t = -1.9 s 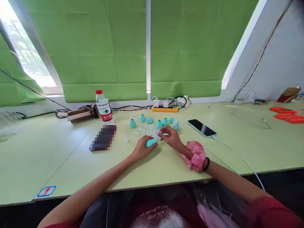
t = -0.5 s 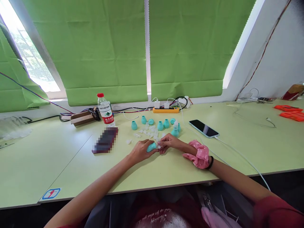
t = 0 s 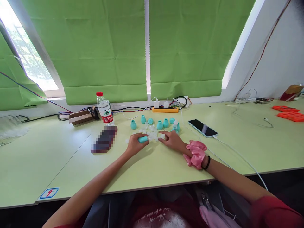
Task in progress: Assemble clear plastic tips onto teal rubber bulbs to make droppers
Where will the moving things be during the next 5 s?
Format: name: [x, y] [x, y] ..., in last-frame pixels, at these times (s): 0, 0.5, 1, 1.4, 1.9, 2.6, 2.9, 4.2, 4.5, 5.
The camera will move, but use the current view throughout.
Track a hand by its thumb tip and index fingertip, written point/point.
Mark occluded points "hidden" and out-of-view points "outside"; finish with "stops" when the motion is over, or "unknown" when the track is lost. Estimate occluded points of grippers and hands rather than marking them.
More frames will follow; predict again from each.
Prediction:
teal rubber bulb: [143, 139] [144, 141] [146, 142] [146, 142] [149, 143] [130, 127] [124, 124] [127, 133] stops
clear plastic collar: [150, 137] [151, 140] [153, 142] [153, 141] [154, 139] [136, 123] [127, 120] [126, 127] stops
clear plastic tip: [161, 136] [162, 139] [162, 134] [161, 136] [157, 137] [139, 120] [129, 117] [124, 123] stops
clear plastic collar: hidden hidden hidden hidden hidden [154, 148] [154, 148] [156, 145] [158, 140] [159, 140]
left hand: [149, 141]/[148, 136] [153, 143]/[151, 140] [155, 146]/[152, 142] [155, 144]/[153, 142] [157, 144]/[154, 139] [139, 126]/[135, 121] [129, 122]/[127, 121] [127, 123]/[127, 124] [128, 125]/[122, 117] [145, 140]/[149, 133]
right hand: [158, 138]/[158, 132] [165, 139]/[161, 137] [160, 136]/[161, 135] [159, 136]/[162, 137] [159, 135]/[163, 137] [160, 132]/[159, 134] [156, 143]/[156, 141] [156, 148]/[154, 144] [157, 143]/[155, 139] [158, 143]/[156, 139]

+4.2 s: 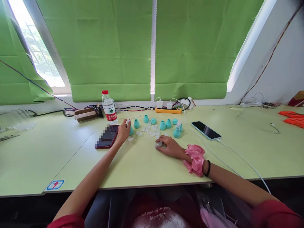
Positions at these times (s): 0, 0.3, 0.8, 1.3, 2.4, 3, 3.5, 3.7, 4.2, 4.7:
teal rubber bulb: [162, 126] [162, 126] [162, 126] [162, 126] [162, 126] [162, 126] [162, 126] [162, 126] [157, 127] [152, 142]
clear plastic collar: [159, 144] [161, 140] [161, 140] [162, 141] [158, 143] [159, 142] [159, 141] [158, 141] [161, 142] [163, 134]
left hand: [130, 122]/[131, 122] [132, 123]/[126, 116] [147, 139]/[152, 133] [150, 139]/[151, 137] [155, 144]/[157, 142] [156, 144]/[159, 143] [156, 144]/[159, 143] [159, 125]/[158, 122] [159, 129]/[159, 124] [158, 144]/[155, 142]
right hand: [158, 147]/[156, 143] [160, 143]/[157, 138] [160, 143]/[158, 138] [162, 144]/[159, 141] [160, 145]/[157, 142] [159, 144]/[157, 141] [159, 144]/[157, 141] [159, 144]/[158, 141] [162, 145]/[158, 142] [163, 137]/[163, 131]

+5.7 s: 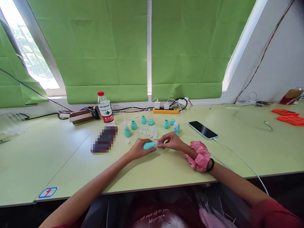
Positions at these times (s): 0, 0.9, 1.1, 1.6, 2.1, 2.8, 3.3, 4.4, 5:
teal rubber bulb: [149, 146] [152, 149] [141, 136] [143, 147] [145, 148] [149, 148] [155, 118] [158, 121] [158, 121]
clear plastic collar: [158, 144] [160, 146] [146, 130] hidden hidden [154, 146] [156, 114] [158, 116] [158, 116]
clear plastic tip: hidden hidden [157, 136] [155, 137] [156, 144] [156, 144] [157, 111] stops
left hand: [156, 148]/[154, 146] [158, 150]/[157, 145] [147, 135]/[147, 134] [150, 139]/[149, 145] [154, 148]/[150, 153] [157, 149]/[155, 149] [158, 113]/[157, 111] [151, 135]/[155, 131] [148, 140]/[152, 137]
right hand: [159, 147]/[158, 144] [158, 138]/[158, 147] [158, 137]/[158, 135] [155, 140]/[155, 137] [159, 148]/[155, 144] [160, 144]/[157, 144] [166, 122]/[165, 119] [155, 143]/[152, 137] [160, 137]/[156, 131]

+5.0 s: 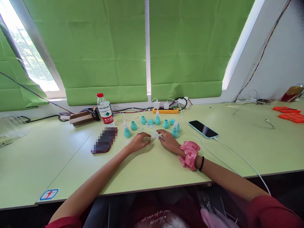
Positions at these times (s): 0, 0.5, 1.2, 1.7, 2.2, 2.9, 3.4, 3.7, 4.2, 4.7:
clear plastic collar: [160, 136] [159, 139] [156, 138] [155, 139] [155, 139] [155, 139] [156, 139] [154, 138] [153, 142] [153, 141]
left hand: [149, 140]/[152, 137] [146, 140]/[147, 139] [150, 137]/[150, 134] [151, 140]/[150, 136] [152, 139]/[151, 137] [150, 139]/[153, 138] [150, 142]/[153, 140] [150, 137]/[150, 134] [153, 145]/[151, 141] [152, 147]/[154, 139]
right hand: [161, 137]/[156, 131] [158, 141]/[155, 136] [156, 139]/[155, 136] [155, 143]/[155, 138] [155, 143]/[155, 138] [155, 141]/[156, 137] [155, 140]/[157, 137] [155, 142]/[156, 137] [155, 146]/[155, 141] [155, 145]/[155, 140]

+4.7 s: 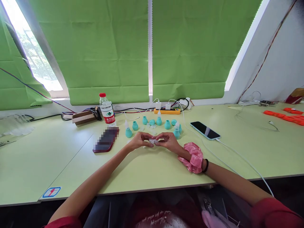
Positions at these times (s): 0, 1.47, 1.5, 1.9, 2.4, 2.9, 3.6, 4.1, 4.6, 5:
teal rubber bulb: [180, 129] [180, 129] [180, 129] [180, 129] [180, 129] [180, 129] [187, 115] [163, 141] [162, 142] [162, 143]
left hand: [153, 147]/[155, 140] [154, 140]/[155, 144] [153, 139]/[155, 144] [152, 139]/[154, 143] [153, 140]/[154, 140] [152, 135]/[155, 133] [153, 140]/[156, 136] [151, 139]/[152, 138] [156, 145]/[152, 141] [157, 146]/[154, 144]
right hand: [156, 145]/[156, 141] [156, 144]/[155, 139] [156, 144]/[155, 139] [155, 143]/[155, 139] [159, 141]/[158, 134] [184, 131]/[180, 124] [186, 115]/[190, 113] [161, 142]/[159, 138] [161, 144]/[160, 142] [160, 149]/[162, 147]

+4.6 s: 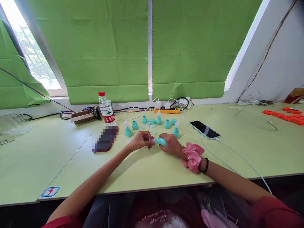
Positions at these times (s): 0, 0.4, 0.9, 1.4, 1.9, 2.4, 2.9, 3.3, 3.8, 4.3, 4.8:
teal rubber bulb: [161, 142] [162, 143] [164, 137] [162, 140] [163, 142] [163, 142] [161, 141] [159, 132] stops
clear plastic collar: [155, 141] [155, 143] [160, 132] [156, 139] [156, 142] [156, 143] [157, 131] [159, 125] stops
clear plastic tip: hidden hidden [152, 136] [151, 138] [152, 141] [153, 143] [156, 126] [159, 122] stops
left hand: [155, 144]/[152, 141] [156, 146]/[153, 143] [151, 134]/[151, 132] [150, 142]/[150, 138] [150, 144]/[151, 144] [152, 146]/[153, 144] [147, 125]/[153, 130] [146, 141]/[150, 137] [146, 135]/[148, 134] [145, 138]/[146, 141] [150, 139]/[152, 135]
right hand: [161, 143]/[159, 142] [160, 149]/[162, 147] [159, 133]/[159, 137] [159, 144]/[156, 140] [159, 146]/[157, 144] [159, 147]/[160, 147] [157, 132]/[156, 136] [158, 128]/[159, 123] [151, 132]/[146, 128] unknown

